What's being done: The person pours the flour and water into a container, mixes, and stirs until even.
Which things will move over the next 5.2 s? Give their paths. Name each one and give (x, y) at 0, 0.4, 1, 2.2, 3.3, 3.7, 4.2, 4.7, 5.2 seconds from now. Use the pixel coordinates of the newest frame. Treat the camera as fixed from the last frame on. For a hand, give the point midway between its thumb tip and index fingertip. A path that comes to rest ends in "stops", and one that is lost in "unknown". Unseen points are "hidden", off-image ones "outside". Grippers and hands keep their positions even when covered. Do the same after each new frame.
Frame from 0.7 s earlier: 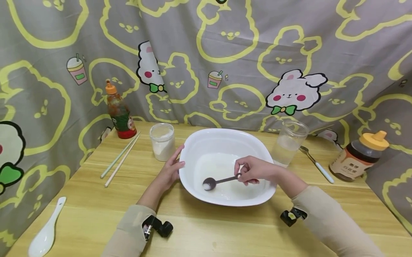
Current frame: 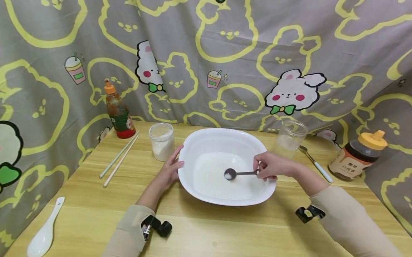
dark brown long-handled spoon: (241, 173) (236, 184) (226, 163) (222, 163) (220, 181) (229, 160) (250, 173) (223, 179) (232, 158)
right hand: (256, 176) (254, 184) (240, 168) (235, 168) (239, 181) (241, 166) (266, 175) (242, 179) (244, 163)

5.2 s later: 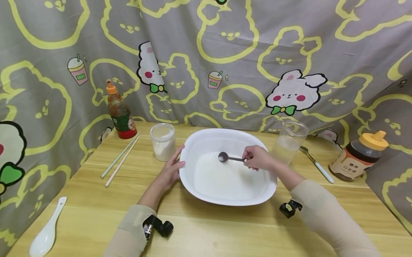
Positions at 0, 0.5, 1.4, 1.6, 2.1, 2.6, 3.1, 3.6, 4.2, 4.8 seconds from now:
dark brown long-handled spoon: (233, 158) (252, 173) (233, 159) (247, 163) (241, 183) (228, 162) (255, 172) (224, 179) (247, 163) (232, 182)
right hand: (245, 163) (266, 174) (246, 164) (260, 166) (259, 180) (242, 167) (269, 172) (242, 176) (260, 166) (251, 179)

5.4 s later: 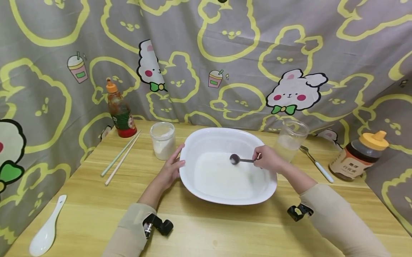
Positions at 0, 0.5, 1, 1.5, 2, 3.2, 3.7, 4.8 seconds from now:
dark brown long-handled spoon: (245, 161) (252, 182) (215, 173) (238, 161) (244, 183) (254, 168) (240, 188) (249, 161)
right hand: (257, 164) (269, 179) (231, 174) (249, 165) (262, 182) (264, 170) (258, 183) (261, 164)

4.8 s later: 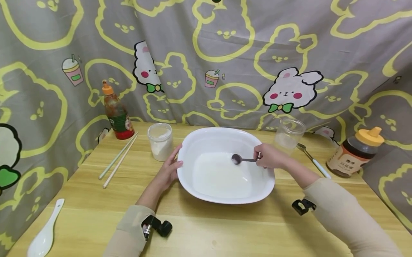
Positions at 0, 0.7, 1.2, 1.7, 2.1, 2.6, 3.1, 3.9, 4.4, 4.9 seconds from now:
dark brown long-handled spoon: (247, 160) (235, 184) (219, 160) (248, 162) (250, 181) (222, 183) (248, 179) (219, 176) (249, 184) (238, 155)
right hand: (259, 163) (254, 180) (231, 165) (260, 163) (267, 177) (241, 184) (264, 176) (236, 177) (266, 178) (250, 157)

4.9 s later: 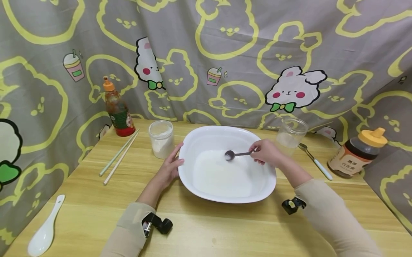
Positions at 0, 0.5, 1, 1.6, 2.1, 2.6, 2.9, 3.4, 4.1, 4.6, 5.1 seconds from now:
dark brown long-handled spoon: (239, 154) (219, 164) (246, 178) (234, 162) (237, 188) (246, 164) (231, 161) (229, 183) (234, 161) (223, 181) (245, 167)
right hand: (252, 156) (234, 167) (262, 175) (247, 164) (256, 183) (260, 165) (244, 164) (246, 180) (247, 164) (242, 179) (261, 165)

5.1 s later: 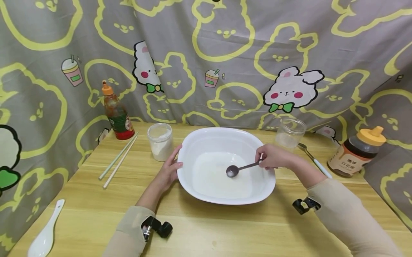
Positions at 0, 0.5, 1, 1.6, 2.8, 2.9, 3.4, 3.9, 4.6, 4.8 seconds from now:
dark brown long-handled spoon: (243, 168) (218, 162) (238, 185) (236, 161) (239, 167) (244, 166) (228, 160) (247, 161) (222, 172) (235, 174)
right hand: (260, 166) (233, 165) (257, 180) (251, 163) (255, 167) (260, 165) (242, 163) (259, 162) (240, 171) (254, 171)

